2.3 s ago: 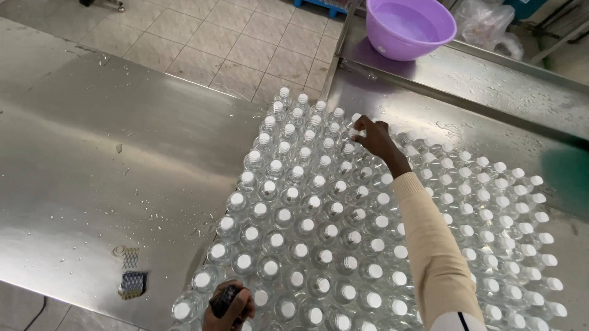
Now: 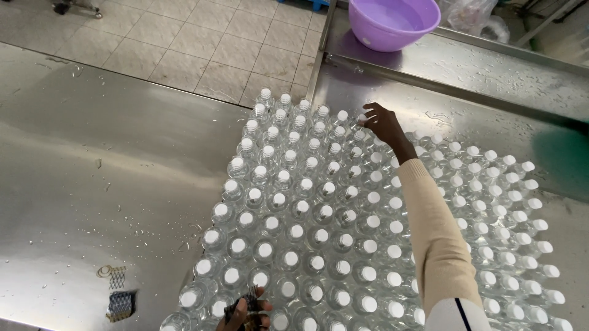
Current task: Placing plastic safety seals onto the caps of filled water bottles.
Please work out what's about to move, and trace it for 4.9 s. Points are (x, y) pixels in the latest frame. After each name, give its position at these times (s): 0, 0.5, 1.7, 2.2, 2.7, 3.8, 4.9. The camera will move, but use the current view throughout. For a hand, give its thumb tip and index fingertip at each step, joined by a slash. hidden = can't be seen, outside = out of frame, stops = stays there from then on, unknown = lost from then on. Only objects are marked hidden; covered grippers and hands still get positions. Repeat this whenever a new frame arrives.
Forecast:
bunch of dark patterned plastic seals: (244, 309) (277, 297) hidden hidden (231, 314) outside outside
left hand: (239, 301)/(260, 291) (281, 289)/(300, 289) unknown
right hand: (358, 124)/(363, 109) (292, 285)/(279, 268) (347, 111)/(340, 101) (342, 118)/(341, 98) (352, 110)/(359, 98) outside outside

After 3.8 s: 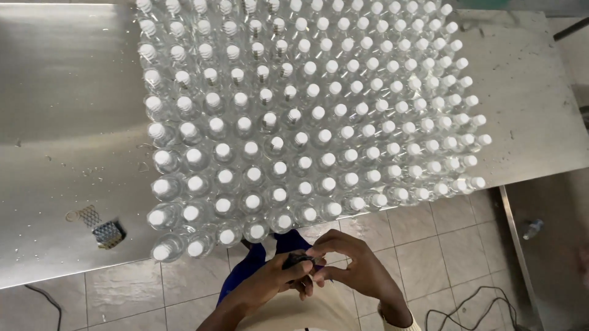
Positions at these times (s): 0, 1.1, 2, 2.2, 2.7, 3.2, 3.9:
bunch of dark patterned plastic seals: (301, 264) (342, 260) (349, 253) (351, 253) (343, 253) (352, 262) (303, 248)
left hand: (312, 262)/(325, 267) (346, 251)/(354, 240) (354, 243)/(356, 231) (355, 243)/(358, 230) (349, 242)/(352, 230) (367, 259)/(375, 259) (310, 239)/(322, 232)
right hand: (314, 271)/(309, 254) (370, 197)/(363, 191) (373, 217)/(368, 201) (371, 215)/(365, 199) (371, 220)/(361, 201) (360, 253)/(355, 238) (337, 208)/(334, 197)

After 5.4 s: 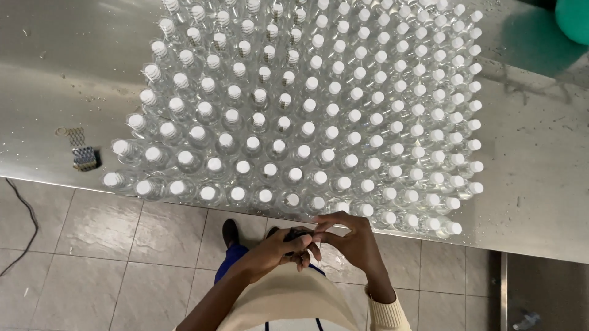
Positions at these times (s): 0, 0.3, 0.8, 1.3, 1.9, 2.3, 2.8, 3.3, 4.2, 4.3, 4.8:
bunch of dark patterned plastic seals: (298, 239) (288, 231) (259, 210) (265, 202) (272, 194) (235, 181) (250, 180) (293, 188) (274, 173) stops
clear plastic safety seal: (314, 234) (323, 193) (318, 175) (314, 171) hidden hidden hidden hidden hidden hidden hidden
left hand: (311, 237)/(326, 238) (294, 222)/(309, 221) (264, 199)/(282, 202) (273, 194)/(290, 199) (283, 188)/(299, 190) (239, 171)/(256, 166) (255, 165)/(276, 173) (307, 185)/(319, 186) (282, 163)/(295, 165) stops
right hand: (313, 236)/(315, 220) (330, 196)/(330, 186) (319, 185)/(321, 173) (320, 182)/(322, 163) (303, 176)/(301, 165) (297, 166)/(289, 160) (294, 177)/(288, 159) (307, 194)/(301, 176) (332, 155)/(329, 141) (329, 157)/(332, 145) (329, 160)/(330, 139)

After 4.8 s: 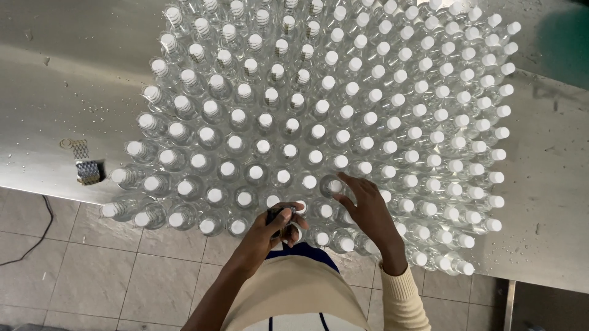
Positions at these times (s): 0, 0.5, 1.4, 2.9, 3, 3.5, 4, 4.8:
bunch of dark patterned plastic seals: (280, 219) (295, 234) (251, 223) (299, 229) (298, 226) (273, 222) (278, 220) (285, 223)
clear plastic safety seal: hidden (309, 227) (307, 173) hidden hidden hidden hidden hidden
clear plastic safety seal: hidden hidden hidden (315, 220) (324, 211) (341, 158) (341, 162) (339, 163)
left hand: (287, 211)/(303, 208) (306, 231)/(324, 229) (254, 212)/(273, 208) (312, 226)/(324, 229) (310, 221)/(323, 224) (278, 211)/(296, 209) (285, 210)/(301, 209) (292, 213)/(307, 213)
right hand: (335, 198)/(338, 174) (311, 232)/(311, 215) (307, 173)/(304, 162) (317, 225)/(316, 209) (329, 210)/(326, 197) (348, 157)/(342, 150) (339, 170)/(343, 152) (346, 171)/(347, 151)

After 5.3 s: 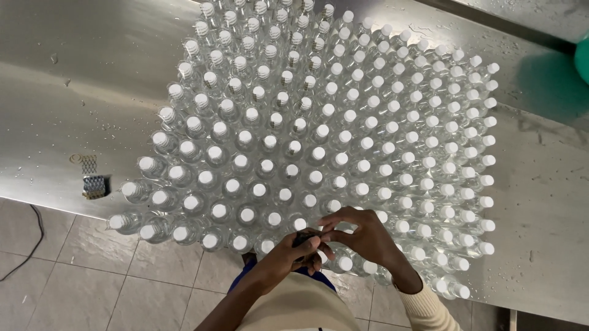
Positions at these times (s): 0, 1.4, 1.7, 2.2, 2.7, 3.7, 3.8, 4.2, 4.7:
bunch of dark patterned plastic seals: (305, 242) (285, 233) (299, 238) (295, 233) (287, 234) (292, 235) (297, 236) (296, 238) (279, 234)
clear plastic safety seal: hidden hidden (309, 227) (312, 203) (341, 154) hidden hidden hidden hidden
clear plastic safety seal: hidden hidden hidden hidden hidden hidden hidden (311, 224) (316, 142)
left hand: (318, 237)/(334, 232) (290, 225)/(308, 226) (308, 231)/(324, 235) (299, 221)/(316, 227) (289, 221)/(308, 223) (297, 225)/(315, 229) (305, 228)/(316, 242) (306, 231)/(319, 239) (281, 225)/(302, 225)
right hand: (323, 236)/(321, 223) (315, 206)/(311, 189) (313, 232)/(309, 219) (324, 205)/(314, 198) (346, 148)/(340, 143) (338, 190)/(334, 176) (315, 230)/(311, 211) (315, 226)/(312, 213) (317, 142)/(314, 135)

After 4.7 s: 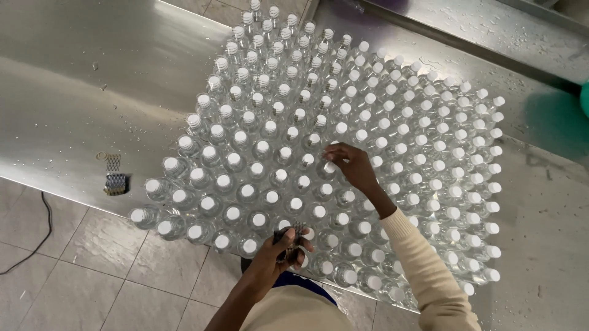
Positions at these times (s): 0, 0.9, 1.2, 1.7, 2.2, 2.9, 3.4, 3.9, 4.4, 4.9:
bunch of dark patterned plastic seals: (288, 239) (294, 238) (304, 243) (302, 240) (311, 237) (310, 240) (281, 233) (287, 230) (298, 222) (279, 217)
clear plastic safety seal: hidden hidden (315, 232) (360, 152) (359, 151) (360, 155) (355, 153) hidden hidden hidden
clear plastic safety seal: hidden hidden hidden hidden hidden hidden hidden hidden (310, 213) (332, 127)
left hand: (291, 229)/(310, 232) (297, 228)/(315, 232) (312, 234)/(323, 244) (308, 228)/(323, 233) (318, 225)/(330, 229) (313, 227)/(326, 231) (286, 220)/(302, 226) (297, 221)/(316, 231) (309, 213)/(322, 225) (282, 204)/(298, 209)
right hand: (328, 156)/(326, 150) (318, 210)/(316, 195) (318, 230)/(315, 222) (366, 148)/(362, 143) (364, 153)/(368, 147) (361, 159)/(361, 157) (356, 159)/(352, 140) (299, 226)/(297, 211) (314, 217)/(310, 203) (335, 126)/(333, 118)

